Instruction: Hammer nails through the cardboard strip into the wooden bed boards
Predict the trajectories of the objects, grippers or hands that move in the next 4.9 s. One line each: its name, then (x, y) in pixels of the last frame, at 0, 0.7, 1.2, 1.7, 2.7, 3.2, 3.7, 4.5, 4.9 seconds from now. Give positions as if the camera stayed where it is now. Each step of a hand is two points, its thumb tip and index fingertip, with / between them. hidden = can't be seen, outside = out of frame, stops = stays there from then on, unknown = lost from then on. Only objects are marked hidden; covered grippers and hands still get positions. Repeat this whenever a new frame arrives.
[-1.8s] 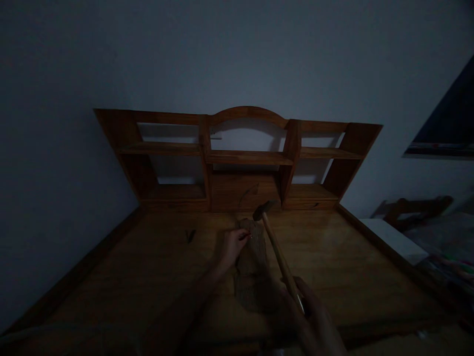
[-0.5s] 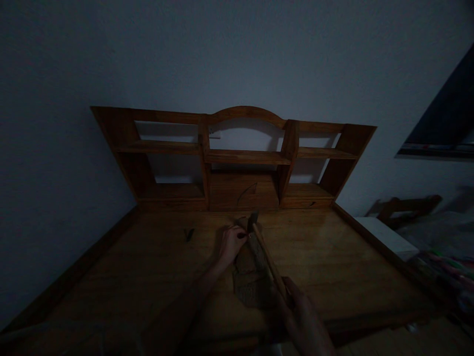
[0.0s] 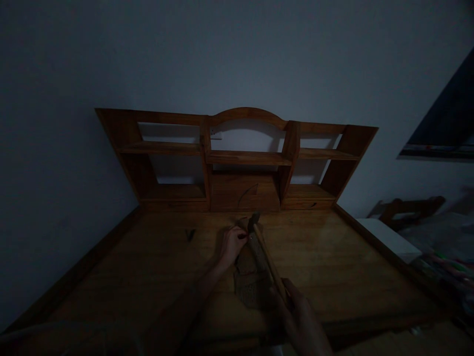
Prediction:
wooden-handled hammer: (269, 259) (296, 256) (293, 255) (279, 251) (280, 251) (308, 252) (310, 253) (306, 252) (300, 254)
small metal nail: hidden hidden hidden hidden hidden hidden (211, 226) (250, 235) (250, 235)
left hand: (248, 237)/(250, 237) (249, 237)/(255, 227) (248, 236)/(253, 229) (250, 234)/(251, 234) (249, 233)/(248, 233) unknown
right hand: (276, 289)/(276, 281) (298, 277)/(295, 275) (295, 278)/(296, 275) (284, 281)/(281, 273) (285, 283)/(285, 276) (308, 277)/(305, 272) (312, 274)/(310, 272) (307, 272)/(305, 272) (302, 274)/(300, 272)

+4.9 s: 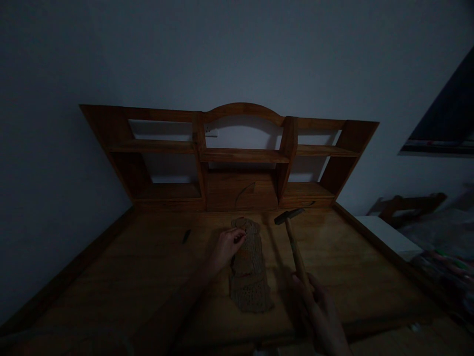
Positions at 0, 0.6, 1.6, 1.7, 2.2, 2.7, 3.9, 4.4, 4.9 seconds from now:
wooden-handled hammer: (296, 255) (275, 254) (266, 262) (264, 267) (265, 264) (272, 258) (302, 251) (304, 250) (300, 252)
right hand: (298, 277)/(296, 274) (282, 298)/(284, 282) (271, 302)/(270, 289) (270, 302)/(269, 290) (268, 304)/(270, 291) (277, 300)/(277, 285) (303, 279)/(298, 275) stops

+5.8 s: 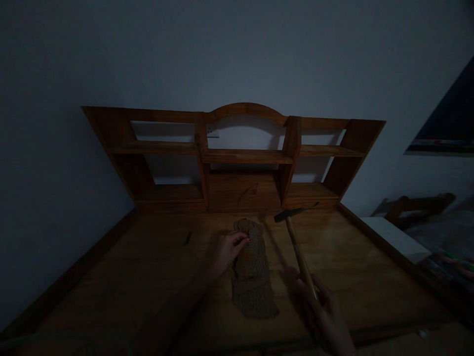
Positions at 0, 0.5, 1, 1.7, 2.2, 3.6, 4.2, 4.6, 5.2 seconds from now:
wooden-handled hammer: (298, 253) (288, 256) (277, 261) (268, 271) (268, 275) stops
left hand: (248, 240)/(249, 241) (249, 243)/(250, 245) (247, 244)/(249, 247) stops
right hand: (302, 281)/(298, 277) (295, 293)/(295, 284) (287, 312)/(287, 292) (278, 322)/(281, 300) (280, 320)/(280, 303) (280, 327)/(282, 304) (278, 321)/(280, 302) (277, 317)/(277, 301) (280, 316)/(280, 299)

